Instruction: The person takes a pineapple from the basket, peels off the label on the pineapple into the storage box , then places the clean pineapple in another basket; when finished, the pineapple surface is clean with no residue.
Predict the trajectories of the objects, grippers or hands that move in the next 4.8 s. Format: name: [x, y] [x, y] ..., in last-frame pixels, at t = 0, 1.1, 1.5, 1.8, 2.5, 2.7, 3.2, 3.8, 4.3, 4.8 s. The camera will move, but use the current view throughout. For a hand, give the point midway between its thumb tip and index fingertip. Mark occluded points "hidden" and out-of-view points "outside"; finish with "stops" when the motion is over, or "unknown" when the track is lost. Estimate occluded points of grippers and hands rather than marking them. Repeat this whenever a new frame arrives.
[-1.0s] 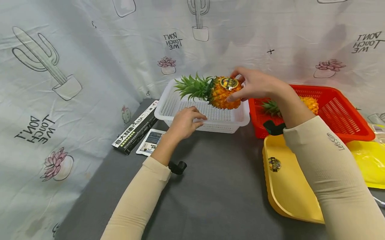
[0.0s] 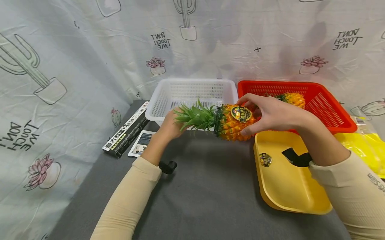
small orange pineapple with green crown: [226, 122] [223, 145] [219, 147] [218, 149] stops
round black and yellow label: [241, 113] [232, 136] [227, 138] [226, 142] [225, 143] [225, 143] [225, 143] [225, 145] stops
left hand: [190, 118] [195, 121] [195, 121] [195, 121] [195, 121] [196, 121] [212, 137] [218, 148] stops
right hand: [238, 119] [232, 141] [227, 144] [226, 147] [224, 148] [224, 148] [223, 148] [223, 144] [225, 143] [227, 143]

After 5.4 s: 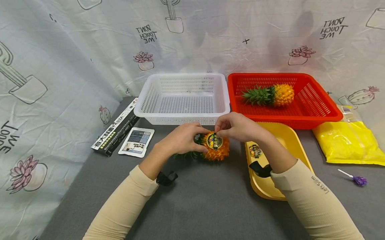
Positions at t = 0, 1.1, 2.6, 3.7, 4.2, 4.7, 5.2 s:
round black and yellow label: [215, 141] [231, 139] [272, 145] [274, 152] stops
right hand: [216, 136] [234, 133] [274, 140] [275, 144] [265, 138] [250, 130] [225, 133]

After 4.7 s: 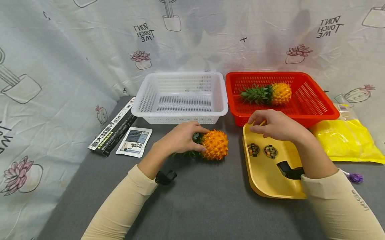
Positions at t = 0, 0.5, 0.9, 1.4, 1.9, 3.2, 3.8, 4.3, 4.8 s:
small orange pineapple with green crown: [207, 145] [207, 145] [207, 144] [206, 144] [205, 144] [226, 144] [255, 132] [275, 112] [287, 97]
right hand: [248, 129] [224, 132] [213, 139] [211, 142] [211, 145] [234, 144] [268, 131] [287, 110] [300, 93]

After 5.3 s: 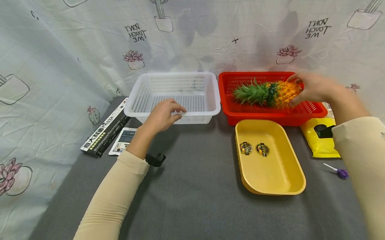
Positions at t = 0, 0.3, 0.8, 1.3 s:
small orange pineapple with green crown: [277, 95] [273, 100] [268, 105] [269, 105]
right hand: [288, 92] [284, 99] [280, 104] [281, 98]

